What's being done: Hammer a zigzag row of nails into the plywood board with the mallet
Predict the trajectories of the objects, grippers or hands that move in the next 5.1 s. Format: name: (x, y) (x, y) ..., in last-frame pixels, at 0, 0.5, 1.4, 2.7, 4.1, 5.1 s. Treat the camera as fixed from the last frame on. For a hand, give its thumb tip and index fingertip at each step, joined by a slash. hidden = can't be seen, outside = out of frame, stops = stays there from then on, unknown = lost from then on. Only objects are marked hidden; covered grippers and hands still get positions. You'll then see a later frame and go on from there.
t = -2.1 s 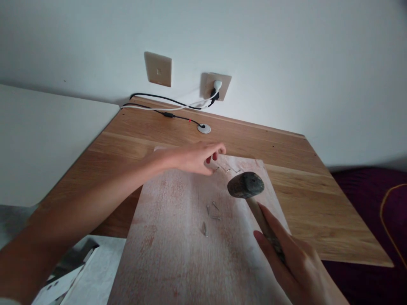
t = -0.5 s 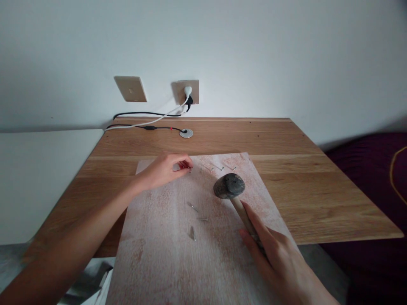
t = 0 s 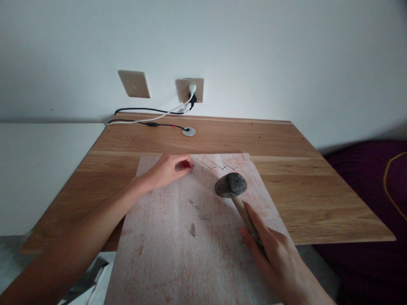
rubber mallet with wooden handle: (241, 207) (240, 207) (216, 182) (214, 182) (213, 181) (236, 195)
left hand: (189, 169)/(191, 171) (189, 170)/(190, 172) (189, 172)/(196, 159) (187, 171)/(197, 158) (188, 171)/(198, 157) (184, 171)/(194, 158)
right hand: (246, 227)/(239, 204) (245, 228)/(240, 203) (217, 195)/(213, 176) (215, 195)/(212, 175) (214, 196)/(212, 176) (239, 216)/(237, 192)

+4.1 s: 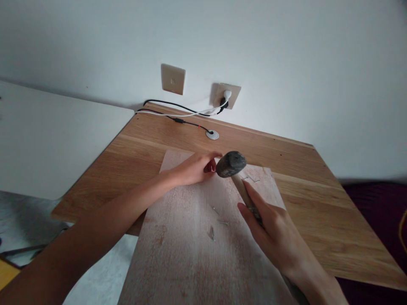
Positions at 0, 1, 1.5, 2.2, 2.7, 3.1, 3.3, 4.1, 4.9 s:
rubber mallet with wooden handle: (242, 189) (263, 207) (260, 213) stops
left hand: (211, 173)/(225, 161) (207, 172)/(220, 162) (209, 168)/(221, 159) (211, 166)/(220, 157) (211, 165)/(220, 157) (211, 165)/(219, 156) stops
right hand: (244, 204)/(240, 183) (267, 229)/(262, 204) (261, 234)/(259, 211) (263, 232)/(259, 211) stops

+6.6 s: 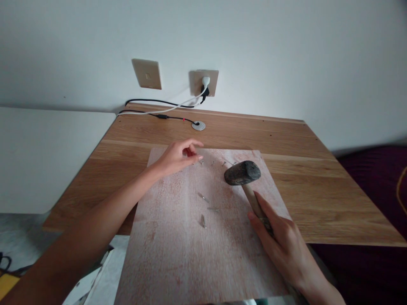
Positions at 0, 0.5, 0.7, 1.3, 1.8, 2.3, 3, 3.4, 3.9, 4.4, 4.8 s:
small steel nail: (203, 198) (203, 198) (204, 198) (187, 155) (190, 159) (195, 163) (197, 165) (189, 157) (193, 162) stops
left hand: (201, 156)/(203, 149) (205, 201)/(210, 200) (204, 198)/(204, 201) (188, 157)/(188, 156) (187, 159)/(191, 160) (191, 163)/(198, 164) (191, 166)/(189, 173) (188, 158)/(191, 158) (194, 162)/(194, 162) stops

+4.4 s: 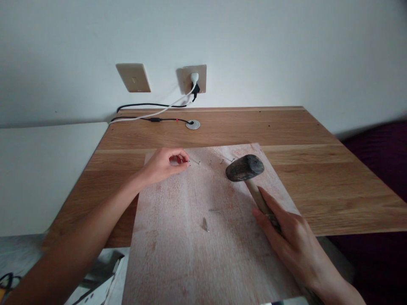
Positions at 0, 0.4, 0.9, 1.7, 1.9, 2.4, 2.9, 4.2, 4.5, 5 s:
rubber mallet with wooden handle: (254, 190) (254, 190) (251, 181) (210, 177) stops
right hand: (256, 210)/(253, 190) (256, 209)/(254, 190) (246, 200)/(242, 180) (212, 187)/(210, 168) stops

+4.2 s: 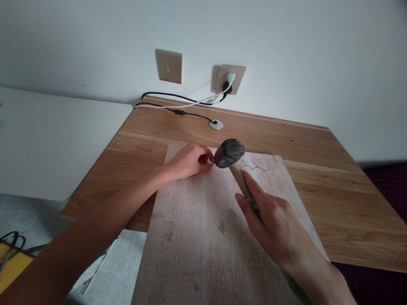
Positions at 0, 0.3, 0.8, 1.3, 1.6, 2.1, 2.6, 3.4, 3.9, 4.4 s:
rubber mallet with wooden handle: (240, 179) (242, 178) (239, 180) (242, 179) (241, 180) (242, 178) (242, 178) (241, 178) (237, 182) (262, 204)
left hand: (208, 165)/(212, 165) (209, 165)/(212, 166) (210, 164)/(211, 166) (210, 165)/(211, 166) (210, 164)/(211, 166) (210, 165)/(211, 165) (208, 165)/(209, 166) (207, 165)/(206, 168) (205, 166)/(206, 167) (232, 195)/(222, 199)
right hand: (244, 194)/(239, 172) (245, 193)/(241, 172) (243, 194)/(239, 172) (244, 194)/(241, 172) (245, 193)/(240, 172) (245, 192)/(241, 172) (242, 194)/(238, 171) (242, 194)/(236, 173) (239, 197)/(233, 175) (266, 222)/(257, 198)

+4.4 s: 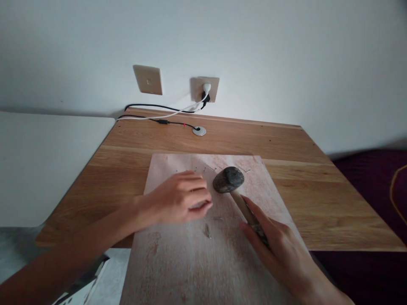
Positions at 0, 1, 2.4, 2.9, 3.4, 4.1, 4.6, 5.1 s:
rubber mallet with wooden handle: (242, 205) (244, 211) (240, 215) (240, 216) (234, 193) (210, 188) (213, 184) (209, 187)
small steel nail: (218, 219) (208, 194) (187, 169) (188, 169) (188, 167) (184, 171) stops
left hand: (212, 200)/(204, 205) (199, 194)/(200, 199) (182, 169)/(184, 170) (183, 169)/(186, 170) (184, 169)/(187, 165) (184, 171)/(189, 148) (185, 171)/(190, 152) (182, 170)/(191, 154)
right hand: (246, 222)/(238, 199) (250, 221)/(244, 244) (245, 227)/(261, 261) (245, 227)/(260, 261) (236, 208)/(248, 235) (206, 194)/(223, 216) (210, 191)/(223, 212) (206, 194)/(220, 215)

